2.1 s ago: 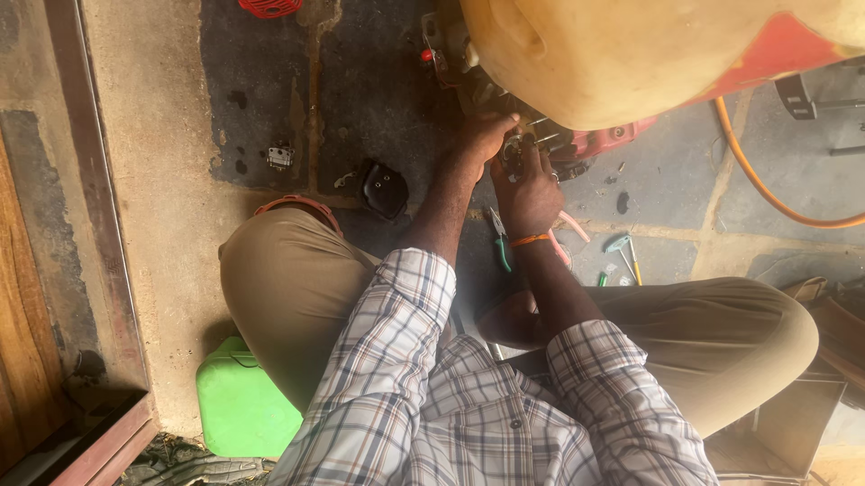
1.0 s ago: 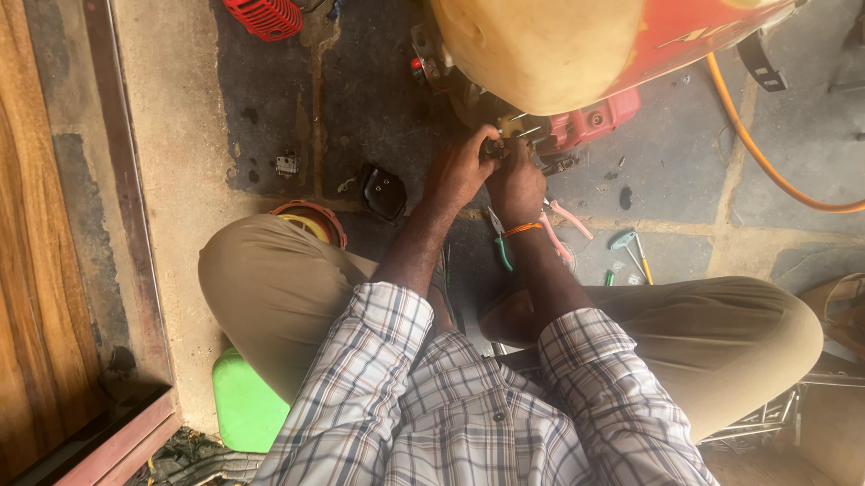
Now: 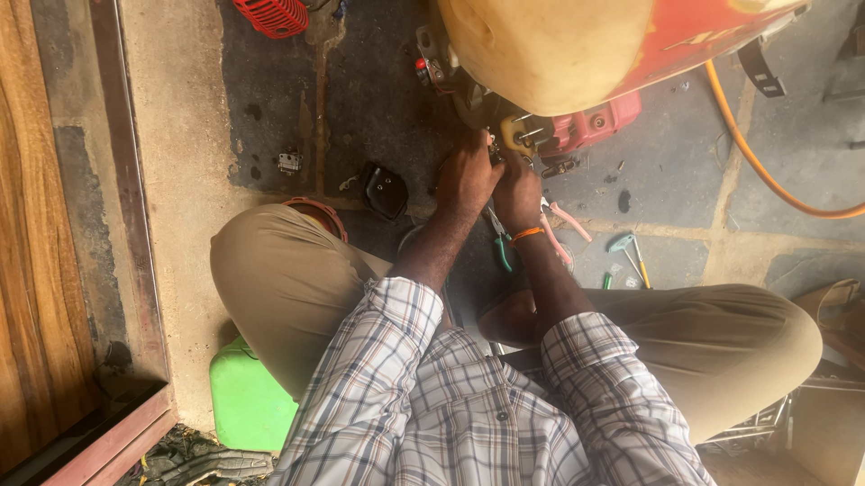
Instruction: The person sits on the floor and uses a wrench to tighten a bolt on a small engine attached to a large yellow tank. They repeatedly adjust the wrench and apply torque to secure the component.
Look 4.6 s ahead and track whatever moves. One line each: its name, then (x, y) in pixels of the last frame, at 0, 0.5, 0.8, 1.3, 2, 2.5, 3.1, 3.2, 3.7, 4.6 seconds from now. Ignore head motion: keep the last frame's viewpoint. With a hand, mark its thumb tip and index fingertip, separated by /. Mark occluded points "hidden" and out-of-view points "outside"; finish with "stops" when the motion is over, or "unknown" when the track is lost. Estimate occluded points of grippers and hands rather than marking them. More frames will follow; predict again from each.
small metal carburetor: (495, 153) (489, 147) (488, 144) (493, 147) (499, 155) (500, 148) (503, 156) (502, 158) (501, 158) (508, 163)
left hand: (501, 166)/(484, 137) (502, 158)/(484, 136) (501, 153)/(482, 132) (498, 158)/(485, 132) (494, 165)/(492, 143) (503, 161)/(493, 132) (495, 155)/(499, 140) (499, 153)/(500, 140) (416, 79)/(421, 109) (396, 69)/(402, 82)
right hand: (502, 164)/(499, 147) (497, 162)/(499, 145) (487, 170)/(494, 148) (505, 137)/(489, 133) (506, 141)/(494, 132) (511, 140)/(495, 128) (521, 154)/(501, 147) (519, 155)/(504, 149) (485, 185)/(484, 165) (497, 174)/(513, 156)

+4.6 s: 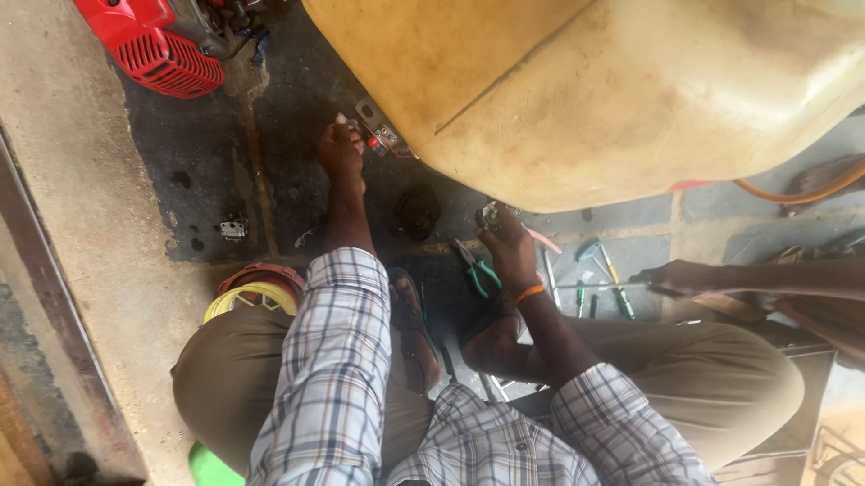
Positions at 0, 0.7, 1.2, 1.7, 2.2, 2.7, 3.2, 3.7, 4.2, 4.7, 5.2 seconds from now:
small metal carburetor: (488, 216) (491, 219) (486, 212) (480, 218) (451, 220) (447, 223) (455, 223) (434, 218) (434, 222) (447, 227) (488, 213)
left hand: (344, 113)/(353, 124) (349, 121)/(355, 127) (349, 124)/(362, 132) (449, 182)/(446, 195) (459, 219)/(440, 201) (453, 231)/(434, 209) (470, 229)/(445, 205) (449, 222)/(437, 198) (447, 229)/(434, 206) (462, 232)/(446, 214) (497, 214)/(479, 205)
right hand: (479, 231)/(491, 206) (479, 227)/(490, 208) (475, 229)/(489, 207) (465, 236)/(489, 212) (454, 255)/(455, 223) (449, 259)/(444, 222) (459, 257)/(455, 216) (474, 223)/(461, 210) (477, 209)/(460, 208) (467, 208)/(452, 203) (514, 222)/(498, 202)

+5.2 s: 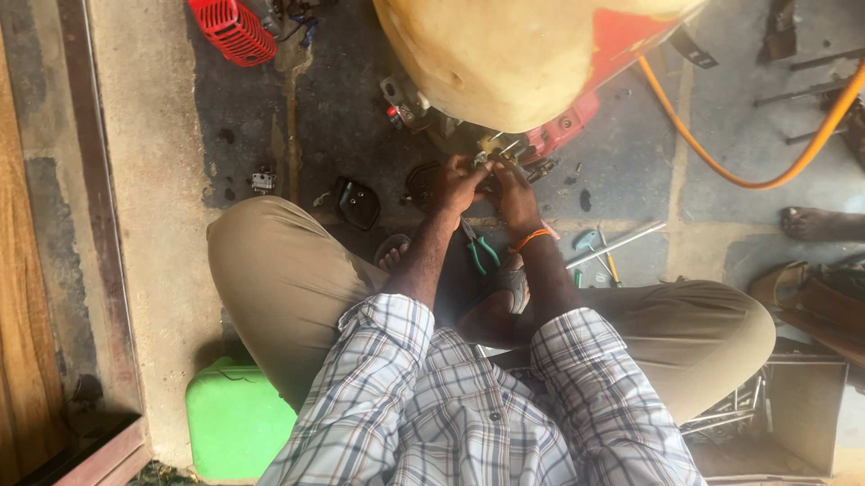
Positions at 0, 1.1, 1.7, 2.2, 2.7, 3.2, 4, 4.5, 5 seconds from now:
small metal carburetor: (482, 165) (479, 170) (487, 157) (483, 158) (483, 164) (475, 158) (474, 175) (465, 179) (453, 174)
left hand: (490, 166)/(477, 163) (376, 100)/(382, 122) (397, 92)/(384, 99) (386, 89)/(382, 99) (381, 96)/(392, 116) (423, 127)/(432, 148) (482, 175)/(470, 163) (482, 181)/(462, 167) (469, 184)/(450, 164)
right hand: (503, 167)/(491, 155) (465, 185)/(483, 159) (474, 159)/(491, 143) (493, 147)/(484, 150) (473, 164)/(481, 160) (466, 163)/(472, 151) (470, 175)/(476, 160) (470, 182)/(471, 160) (468, 192)/(450, 175)

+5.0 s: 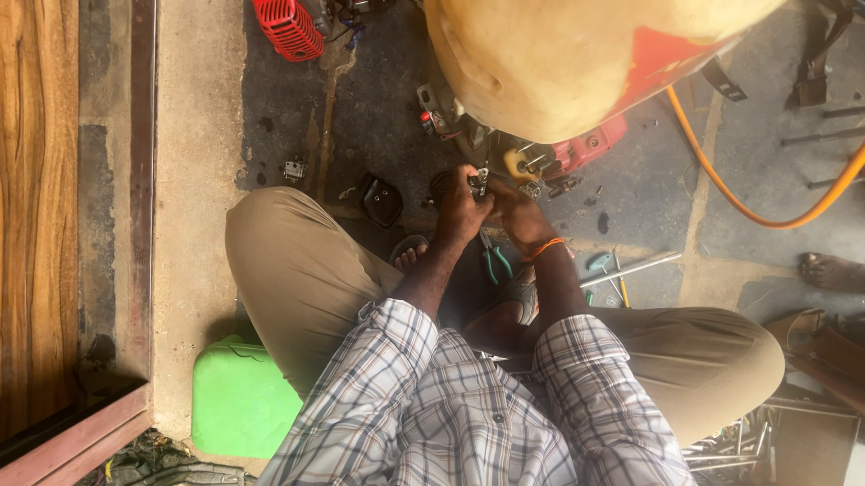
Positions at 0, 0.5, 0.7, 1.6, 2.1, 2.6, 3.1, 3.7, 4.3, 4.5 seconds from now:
left hand: (494, 196)/(476, 173) (480, 190)/(470, 169) (478, 187)/(471, 163) (483, 181)/(470, 163) (478, 183)/(470, 160) (479, 182)/(472, 163) (480, 186)/(475, 164) (482, 180)/(473, 159) (480, 180)/(467, 160) (477, 180)/(464, 159)
right hand: (491, 203)/(475, 185) (493, 153)/(485, 159) (489, 151)/(484, 159) (492, 149)/(491, 158) (493, 147)/(490, 158) (497, 142)/(485, 154) (489, 160)/(488, 150) (492, 154)/(491, 139) (493, 138)/(487, 152) (492, 138)/(484, 151)

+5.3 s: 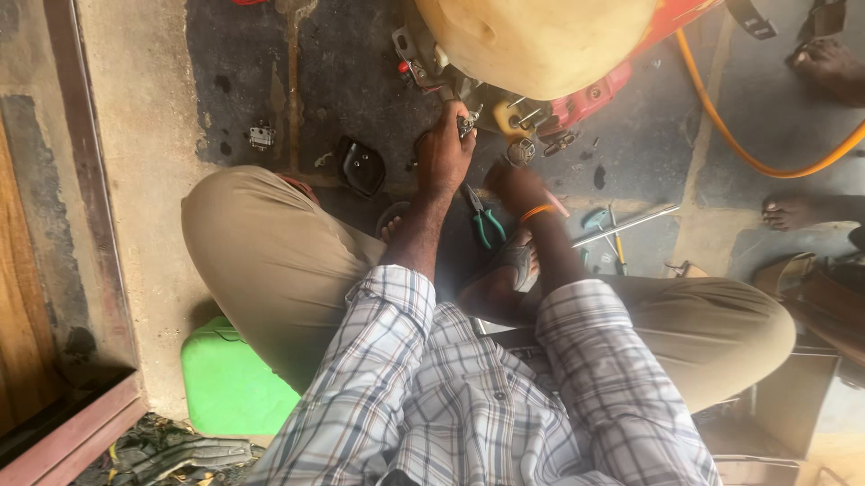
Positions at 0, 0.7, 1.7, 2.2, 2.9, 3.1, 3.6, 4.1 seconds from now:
small metal carburetor: (465, 126) (466, 127) (483, 131) (486, 128) (484, 133) (479, 132) (483, 136) (486, 140)
left hand: (473, 136)/(463, 118) (473, 133)/(464, 113) (481, 138)/(478, 120) (481, 139)/(481, 118) (484, 142)/(483, 122) (483, 143)/(477, 122) (485, 141)/(480, 121) (494, 145)/(482, 128)
right hand: (500, 186)/(499, 181) (427, 229)/(428, 225) (505, 149)/(502, 131) (509, 140)/(503, 131) (499, 147)/(490, 141) (520, 132)/(516, 128) (501, 138)/(506, 134) (499, 139)/(500, 135)

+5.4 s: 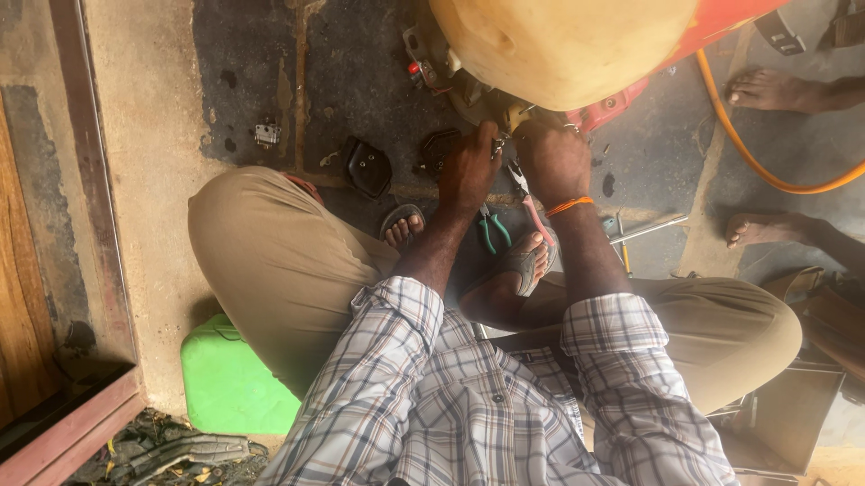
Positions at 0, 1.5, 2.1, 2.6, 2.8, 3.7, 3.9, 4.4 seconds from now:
right hand: (520, 140)/(518, 138) (515, 147)/(515, 142) (520, 147)/(520, 143) (511, 152)/(512, 144) (509, 156)/(509, 151) (505, 113)/(498, 123) stops

